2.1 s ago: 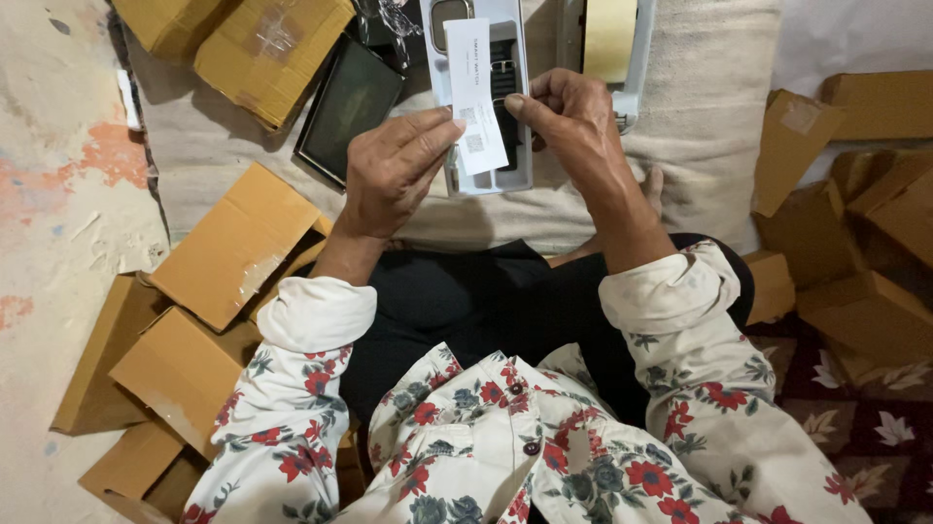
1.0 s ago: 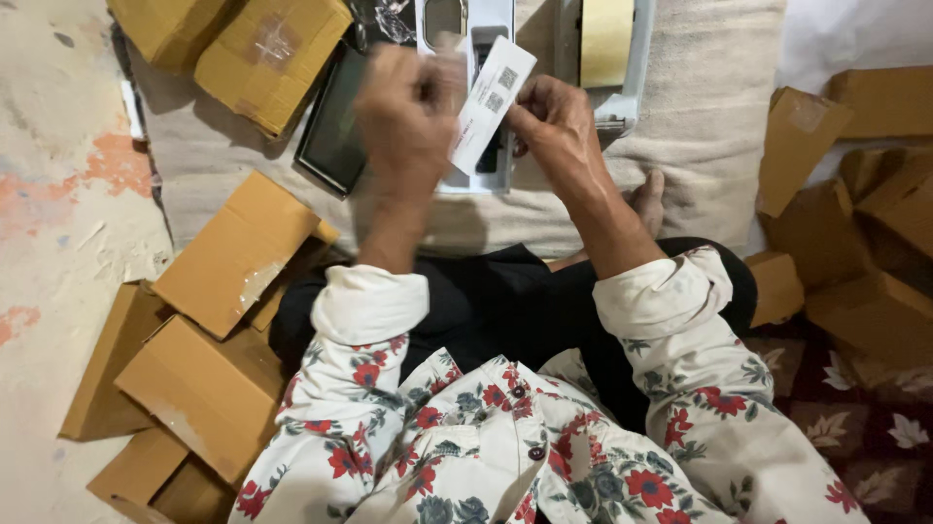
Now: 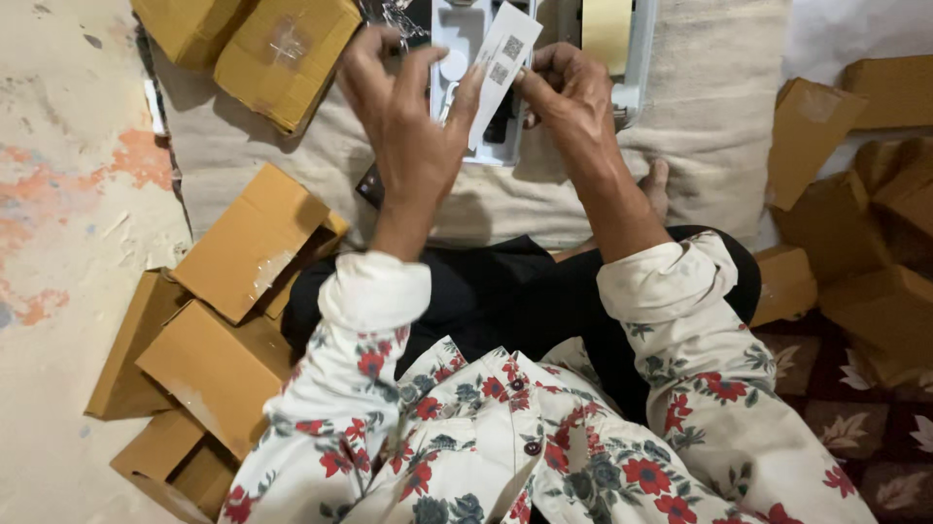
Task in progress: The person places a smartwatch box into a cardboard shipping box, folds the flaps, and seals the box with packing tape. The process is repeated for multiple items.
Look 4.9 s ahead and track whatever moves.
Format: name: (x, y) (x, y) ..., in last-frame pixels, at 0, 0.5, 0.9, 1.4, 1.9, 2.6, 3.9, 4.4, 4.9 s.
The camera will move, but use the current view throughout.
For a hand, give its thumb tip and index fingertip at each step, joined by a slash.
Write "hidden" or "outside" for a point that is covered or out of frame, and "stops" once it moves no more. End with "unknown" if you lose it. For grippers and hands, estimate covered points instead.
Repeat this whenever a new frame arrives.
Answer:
white paper leaflet with QR codes: (497, 73) (473, 71) (483, 79) (514, 69) (491, 93) hidden hidden hidden hidden
white smartwatch box tray with watch: (478, 70) (484, 73) (479, 74) (504, 66) (494, 83) hidden hidden hidden hidden
black ULTRA smartwatch box lid: (375, 182) (375, 182) (375, 182) (423, 133) (448, 95) (473, 73) (458, 98) (445, 96) (434, 97)
left hand: (477, 84)/(436, 67) (473, 46)/(455, 61) (467, 54)/(449, 68) (435, 186)/(397, 125) (485, 77)/(398, 24) (508, 71)/outside (381, 75)/(387, 95) (373, 71)/(379, 93) (369, 80)/(377, 101)
right hand: (515, 69)/(520, 70) (511, 71)/(519, 74) (509, 70)/(518, 76) (540, 52)/(544, 54) (511, 82)/(516, 82) (505, 90)/(488, 91) (484, 122)/(476, 124) (487, 112)/(477, 136) (482, 107)/(487, 126)

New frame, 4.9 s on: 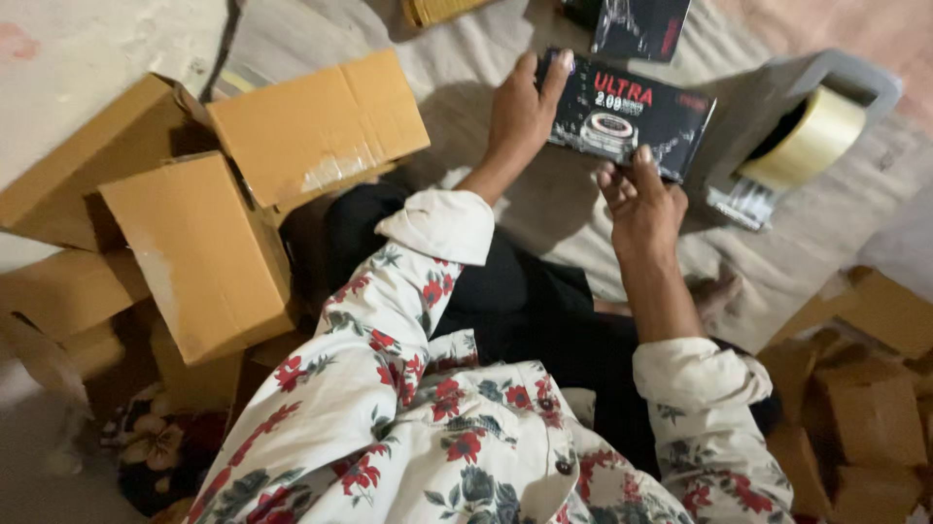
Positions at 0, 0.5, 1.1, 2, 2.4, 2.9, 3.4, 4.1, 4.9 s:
black ULTRA smartwatch box lid: (627, 116) (667, 113) (653, 134) (649, 106) (616, 143) (598, 148) (604, 131) (599, 151) hidden
brown cardboard shipping box: (318, 131) (318, 131) (397, 79) (566, 122) (584, 136) (575, 141) (583, 145) (572, 150) (568, 152)
left hand: (565, 62)/(544, 82) (499, 190)/(501, 78) (354, 27)/(341, 18) (526, 107)/(521, 111) (529, 131)/(517, 134) (550, 68)/(576, 45) (596, 77)/(592, 53) (604, 114)/(578, 83) (589, 163)/(590, 109)
right hand: (646, 149)/(633, 166) (697, 146)/(679, 148) (677, 151)/(677, 150) (661, 134)/(693, 113) (632, 162)/(647, 137) (616, 168)/(639, 137) (629, 152)/(664, 129) (639, 164)/(665, 108) (625, 161)/(646, 153)

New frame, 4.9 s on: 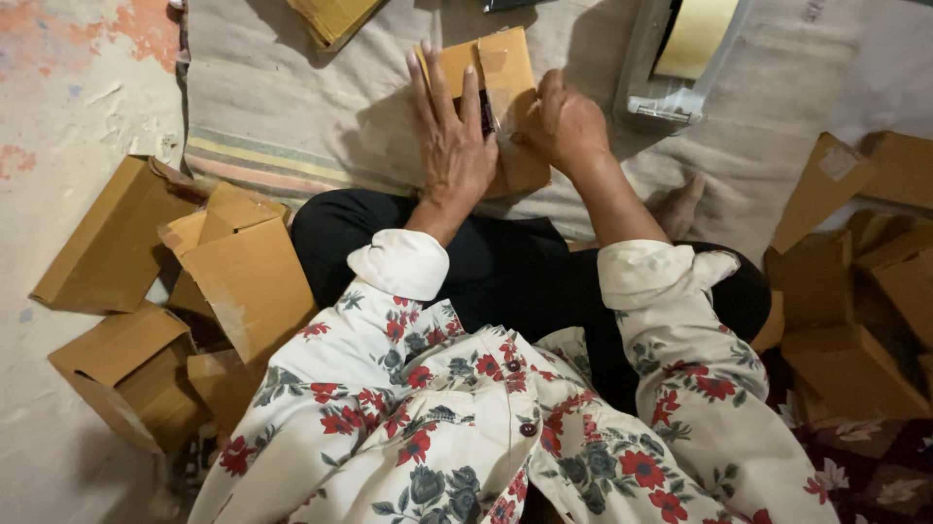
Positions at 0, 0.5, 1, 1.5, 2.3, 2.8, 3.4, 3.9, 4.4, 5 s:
brown cardboard shipping box: (484, 114) (478, 99) (498, 104) (505, 90) (503, 98) (502, 94) (510, 102) (498, 117) (509, 111) (507, 102)
left hand: (487, 122)/(466, 68) (492, 139)/(472, 80) (514, 151)/(502, 68) (626, 95)/(524, 36) (605, 102)/(529, 40) (611, 111)/(545, 33) (572, 96)/(532, 33) (481, 150)/(448, 126) (480, 144)/(448, 112) (523, 86)/(475, 15)
right hand: (530, 105)/(549, 90) (533, 134)/(540, 150) (625, 90)/(629, 91) (653, 50)/(651, 66) (631, 118)/(622, 141) (625, 121)/(625, 140) (613, 143)/(614, 163) (508, 121)/(507, 142) (506, 109)/(506, 123) (496, 143)/(500, 163)

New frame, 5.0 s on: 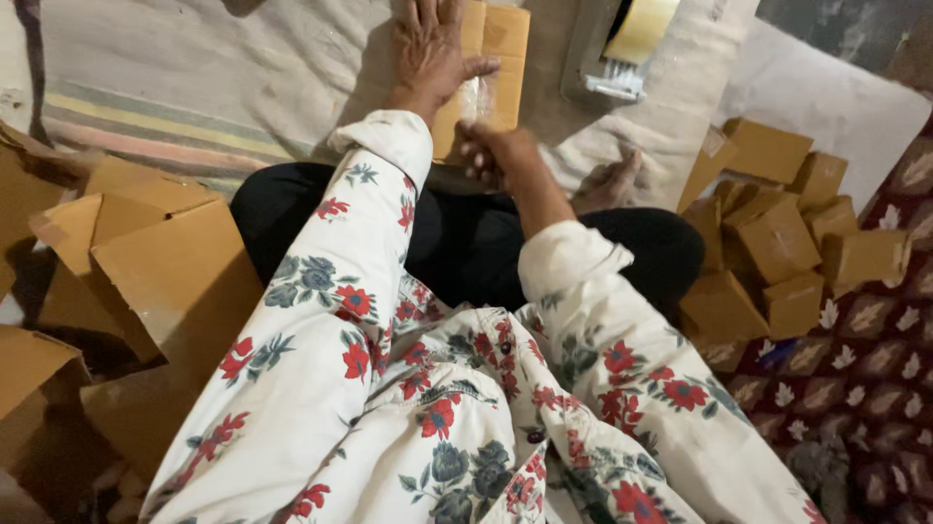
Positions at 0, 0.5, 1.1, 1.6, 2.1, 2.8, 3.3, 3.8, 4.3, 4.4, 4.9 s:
brown cardboard shipping box: (478, 80) (466, 71) (476, 86) (476, 108) (469, 112) (453, 101) (425, 150) (437, 119) (434, 85) (421, 77) (402, 74)
left hand: (493, 67)/outside (449, 56)/(377, 42) (458, 60)/(403, 34) (465, 60)/(433, 56) (419, 48)/(399, 57) (410, 59)/(368, 60) (404, 88)/(374, 84) (396, 95)/(363, 36) (416, 61)/(397, 44) (418, 58)/(395, 44) (443, 57)/(390, 43)
right hand: (465, 121)/(467, 143) (501, 98)/(511, 109) (510, 76)/(544, 90) (493, 70)/(515, 79) (508, 95)/(539, 92) (505, 88)/(532, 93) (465, 111)/(474, 111) (505, 130)/(526, 95) (436, 48)/(448, 52) (469, 43)/(480, 51) (473, 58)/(505, 61)

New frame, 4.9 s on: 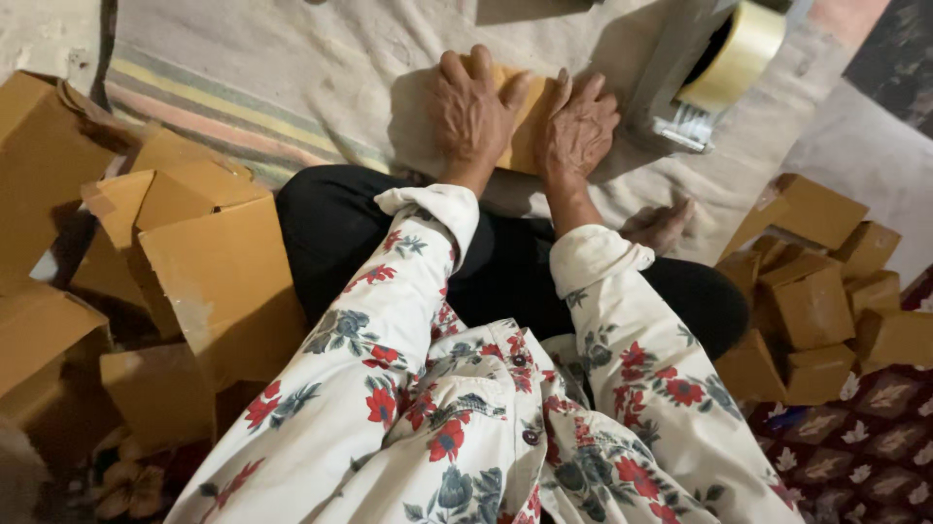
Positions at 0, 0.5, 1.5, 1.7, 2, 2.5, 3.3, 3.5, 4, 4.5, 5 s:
brown cardboard shipping box: (518, 119) (538, 170) (846, 354) (872, 439) (776, 473) stops
left hand: (528, 75)/(475, 54) (522, 112)/(443, 88) (521, 276)/(515, 247) (508, 286)/(503, 261) (505, 290)/(499, 270) (507, 290)/(502, 273) stops
right hand: (556, 78)/(588, 84) (594, 116)/(595, 113) (799, 384)/(790, 384) (788, 385)/(779, 386) (787, 342)/(781, 342) (566, 302)/(574, 301) (551, 298)/(557, 290) (548, 298)/(554, 291) (541, 294)/(552, 291) stops

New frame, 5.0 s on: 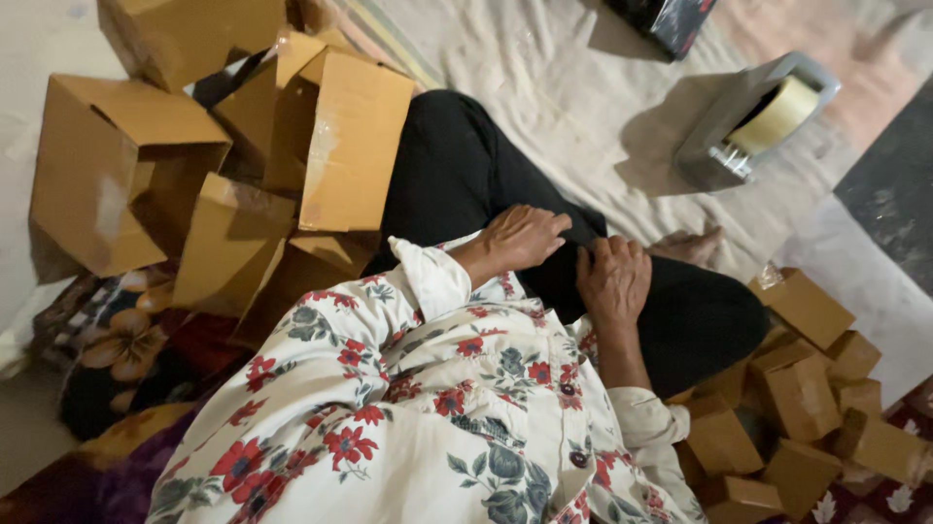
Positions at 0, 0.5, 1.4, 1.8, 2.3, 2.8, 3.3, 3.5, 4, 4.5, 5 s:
brown cardboard shipping box: (350, 141) (350, 141) (350, 141) (350, 141) (350, 141) (350, 141) (350, 141) (350, 141) (358, 138) (607, 77) (599, 108)
left hand: (562, 244)/(557, 231) (560, 245)/(556, 232) (561, 244)/(555, 231) (560, 243)/(556, 231) (558, 242)/(556, 228) (558, 239)/(555, 226) (559, 239)/(557, 225) (568, 225)/(571, 208) (392, 119)/(368, 88) (569, 115)/(574, 120) (564, 138)/(564, 135)
right hand: (581, 250)/(594, 253) (579, 251)/(592, 252) (578, 251)/(592, 252) (577, 250)/(590, 250) (577, 247)/(592, 251) (576, 246)/(590, 247) (579, 245)/(591, 246) (591, 236)/(599, 237) (609, 231)/(612, 227) (611, 228)/(615, 225) (601, 192)/(622, 151)

